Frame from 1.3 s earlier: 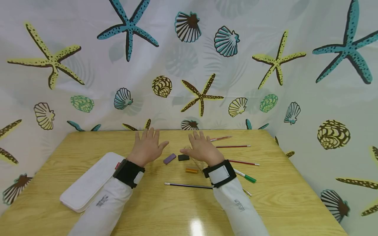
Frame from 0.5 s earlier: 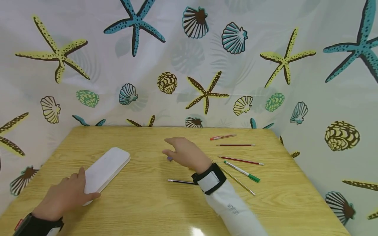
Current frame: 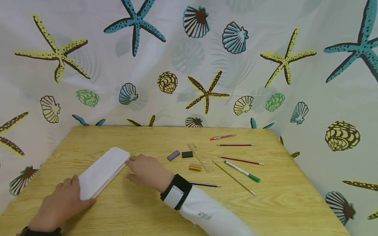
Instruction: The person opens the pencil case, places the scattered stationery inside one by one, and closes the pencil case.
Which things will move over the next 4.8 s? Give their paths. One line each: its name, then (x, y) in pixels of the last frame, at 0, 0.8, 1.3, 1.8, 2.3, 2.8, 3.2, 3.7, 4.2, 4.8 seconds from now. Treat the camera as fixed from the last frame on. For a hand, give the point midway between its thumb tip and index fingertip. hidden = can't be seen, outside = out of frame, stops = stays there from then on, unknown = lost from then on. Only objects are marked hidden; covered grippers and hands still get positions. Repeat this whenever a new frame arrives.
right hand: (132, 167) (115, 169) (113, 171) (111, 171) (109, 172) (108, 173) (107, 173) (108, 171) (114, 165) (120, 160)

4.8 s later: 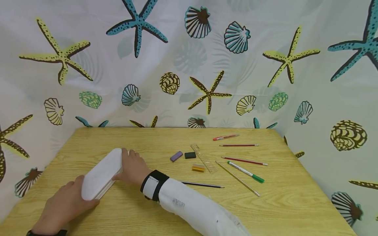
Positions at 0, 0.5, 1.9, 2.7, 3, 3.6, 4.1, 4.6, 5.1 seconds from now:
white pencil case: (105, 174) (105, 176) (91, 171) (87, 172) (87, 172) (87, 172) (90, 170) (103, 163) (123, 155)
left hand: (98, 187) (98, 182) (61, 169) (57, 172) (70, 189) (77, 195) (75, 192) (83, 179) (101, 165)
right hand: (123, 161) (131, 153) (130, 162) (129, 161) (129, 162) (129, 158) (133, 154) (141, 155) (155, 154)

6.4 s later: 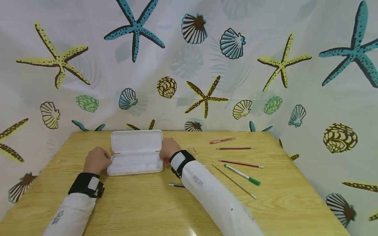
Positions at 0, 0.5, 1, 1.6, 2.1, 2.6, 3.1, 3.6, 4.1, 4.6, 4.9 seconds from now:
dark blue pencil: (181, 186) (181, 186) (181, 186) (181, 186) (181, 186) (181, 186) (184, 179) (183, 182) (177, 173) (176, 167) (176, 166)
right hand: (166, 154) (167, 153) (173, 156) (187, 177) (188, 178) (189, 178) (190, 180) (190, 181) (187, 176) (183, 172) (183, 172)

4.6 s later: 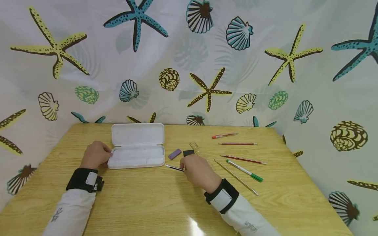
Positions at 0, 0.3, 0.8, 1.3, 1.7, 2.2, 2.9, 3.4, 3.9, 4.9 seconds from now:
dark blue pencil: (182, 170) (182, 170) (182, 168) (171, 160) (146, 143) (133, 146) (134, 150) (140, 151) (139, 152) (138, 154)
right hand: (184, 168) (185, 167) (184, 166) (174, 158) (152, 142) (138, 144) (138, 146) (138, 147) (138, 148) (145, 141)

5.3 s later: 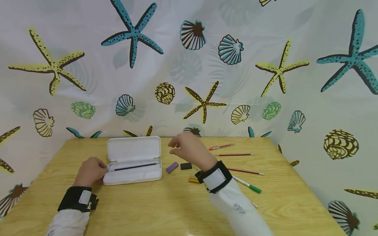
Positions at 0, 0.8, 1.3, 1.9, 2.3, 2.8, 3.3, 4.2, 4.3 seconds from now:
right hand: (171, 149) (190, 168) (191, 168) (191, 169) (193, 168) (191, 175) stops

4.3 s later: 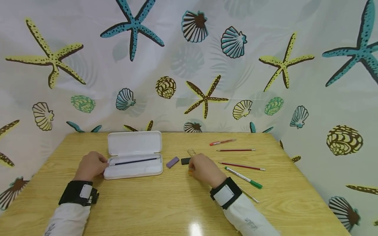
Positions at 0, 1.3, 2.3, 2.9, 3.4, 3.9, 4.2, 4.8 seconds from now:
small orange and clear lead case: (191, 173) (145, 156) hidden (148, 170) (150, 170) stops
right hand: (192, 170) (150, 154) (152, 163) (152, 166) (152, 164) (165, 150) (176, 149) (183, 157)

